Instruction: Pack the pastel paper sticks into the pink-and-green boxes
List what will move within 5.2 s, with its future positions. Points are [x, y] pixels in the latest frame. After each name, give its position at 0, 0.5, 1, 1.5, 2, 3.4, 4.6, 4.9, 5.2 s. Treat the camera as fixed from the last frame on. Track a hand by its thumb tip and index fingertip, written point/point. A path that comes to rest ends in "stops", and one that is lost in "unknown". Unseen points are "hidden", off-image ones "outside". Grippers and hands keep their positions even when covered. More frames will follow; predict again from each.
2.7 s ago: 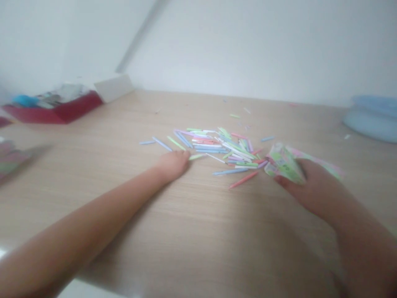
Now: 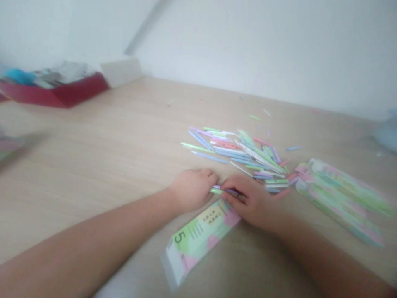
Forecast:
pink-and-green box: [202, 237] [191, 243] [212, 237] [235, 230] stops
bunch of pastel sticks: [218, 190] [219, 181] [217, 176] [222, 183] [220, 179] [216, 169] [218, 186] [222, 177] [222, 171]
coral pink stick: [223, 145] [223, 145] [223, 145] [227, 146] [229, 128] [220, 174] hidden hidden hidden
left hand: [213, 190]/[212, 185] [206, 183]/[210, 178] [208, 180]/[212, 175] [210, 188]/[216, 181] [210, 183]/[217, 177] [228, 177]/[230, 178] [218, 189]/[215, 184] [222, 183]/[215, 171] [215, 166]/[211, 167]
right hand: [225, 191]/[222, 188] [205, 274]/[196, 228] unknown

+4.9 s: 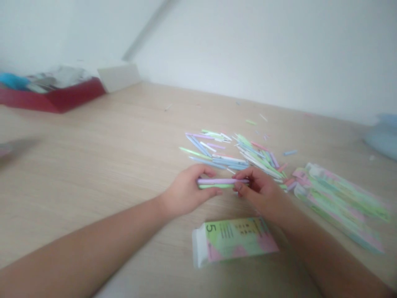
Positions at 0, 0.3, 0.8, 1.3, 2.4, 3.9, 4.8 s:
bunch of pastel sticks: [220, 183] [220, 177] [218, 177] [215, 179] [197, 161] [197, 163] [209, 185]
coral pink stick: hidden hidden [220, 175] [218, 177] [201, 159] [200, 161] [212, 180]
long pastel blue stick: [211, 163] [211, 163] [211, 163] [211, 163] hidden [211, 192] [219, 183]
left hand: [220, 189]/[213, 177] [212, 172]/[209, 173] [213, 178]/[212, 172] [218, 173]/[216, 173] [194, 151]/[197, 155] [193, 151]/[197, 156] [223, 185]/[215, 194]
right hand: [234, 182]/[236, 180] [234, 183]/[237, 180] [232, 179]/[230, 176] [228, 183]/[232, 188] [223, 167]/[217, 167] [222, 202]/[226, 209] [216, 200]/[215, 203]

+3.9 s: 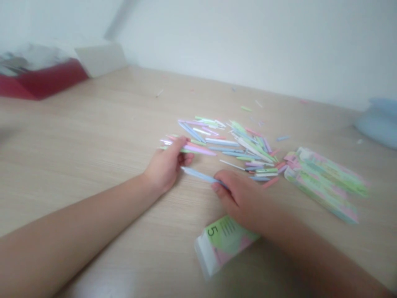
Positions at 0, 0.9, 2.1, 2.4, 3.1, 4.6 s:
pink-and-green box: [226, 241] [226, 241] [237, 232] [236, 217] [192, 193] [188, 179]
bunch of pastel sticks: [189, 148] [201, 169] [240, 154] [242, 152] [247, 152] [262, 183]
coral pink stick: [192, 147] [203, 164] [239, 150] [240, 149] [247, 150] [263, 187]
long pastel blue stick: [203, 176] [212, 168] [249, 153] [250, 151] [259, 154] [268, 195]
left hand: [185, 137]/[189, 141] [215, 168]/[207, 178] [236, 259]/[241, 206] [218, 241]/[240, 228] [211, 232]/[223, 191] [222, 200]/[207, 169]
right hand: [214, 185]/[218, 192] [208, 183]/[208, 187] [230, 158]/[232, 167] [231, 156]/[234, 165] [232, 156]/[231, 169] [241, 169]/[227, 165]

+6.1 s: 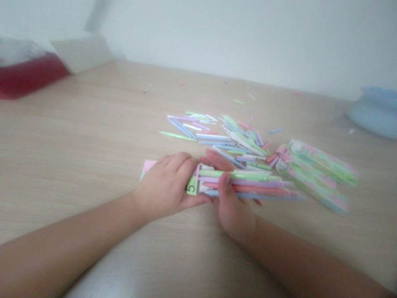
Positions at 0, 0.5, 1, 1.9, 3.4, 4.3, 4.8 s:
bunch of pastel sticks: [248, 179] [249, 179] [248, 183] [233, 180] hidden [213, 173] [213, 172]
coral pink stick: [249, 183] [249, 183] [248, 188] [234, 185] hidden [214, 178] [214, 178]
long pastel blue stick: [254, 190] [254, 190] [254, 194] [247, 195] hidden [233, 182] [218, 183]
left hand: [212, 202]/[198, 166] [211, 206]/[200, 165] [211, 204]/[201, 165] [206, 192]/[204, 167] [210, 204]/[205, 166] [207, 196]/[201, 160] [207, 195]/[201, 159]

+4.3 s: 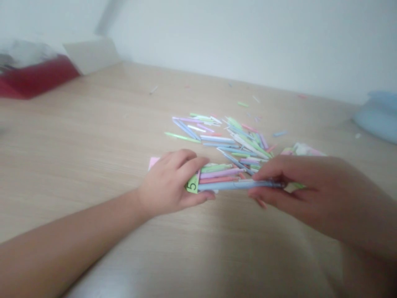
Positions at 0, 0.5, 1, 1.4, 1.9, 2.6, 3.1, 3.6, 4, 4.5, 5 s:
bunch of pastel sticks: [218, 175] [218, 174] [214, 173] [214, 173] [214, 174] [211, 174] [209, 176] [209, 177] [207, 177] [207, 182] [206, 184]
coral pink stick: [219, 180] [219, 180] [211, 178] [211, 179] [211, 179] [210, 178] [209, 178] [209, 179] [207, 178] stops
long pastel blue stick: [239, 185] [223, 185] [213, 186] [212, 187] [212, 186] [211, 185] [210, 185] [210, 185] [207, 185] [207, 187] [205, 189]
right hand: [251, 189]/[258, 191] [241, 185]/[260, 196] [234, 190]/[234, 165] [238, 173]/[234, 175] [237, 174]/[236, 174] [234, 175]/[228, 174] [227, 176]/[224, 174] [225, 191]/[225, 186] [215, 188]/[217, 185] [220, 185]/[220, 185] [215, 187]/[211, 185]

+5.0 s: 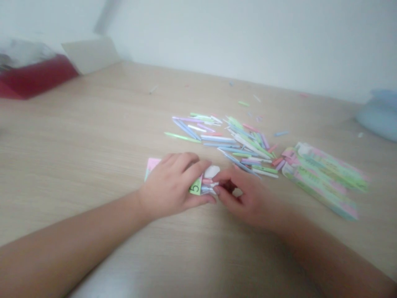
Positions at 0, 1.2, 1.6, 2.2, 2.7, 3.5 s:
pink-and-green box: [179, 177] [182, 179] [184, 181] [187, 183] [191, 184] [191, 181]
left hand: [214, 202]/[207, 164] [216, 211]/[211, 170] [218, 213]/[214, 173] [217, 214]/[213, 172] [219, 211]/[215, 171] [220, 211]/[218, 166]

